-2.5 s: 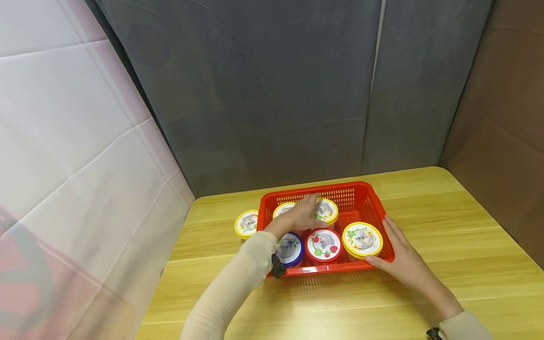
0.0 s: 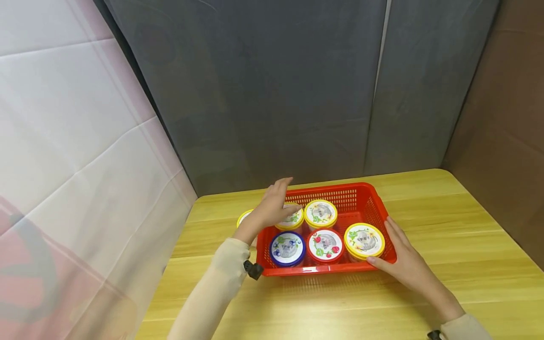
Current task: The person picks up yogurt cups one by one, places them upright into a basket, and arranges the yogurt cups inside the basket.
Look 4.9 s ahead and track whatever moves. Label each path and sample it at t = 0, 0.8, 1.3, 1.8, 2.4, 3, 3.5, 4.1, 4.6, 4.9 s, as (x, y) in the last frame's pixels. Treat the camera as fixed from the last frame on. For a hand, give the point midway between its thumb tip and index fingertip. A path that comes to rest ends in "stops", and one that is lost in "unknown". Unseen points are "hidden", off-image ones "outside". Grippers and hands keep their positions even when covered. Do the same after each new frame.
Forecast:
yogurt cup with yellow-rimmed lid: (245, 220) (245, 220) (252, 225) (253, 225) (249, 226) (242, 227) (236, 213) (238, 206) (243, 201) (254, 198)
left hand: (285, 192) (247, 207) (241, 215) (243, 220) (240, 219) (231, 219) (225, 206) (226, 198) (232, 194) (243, 190)

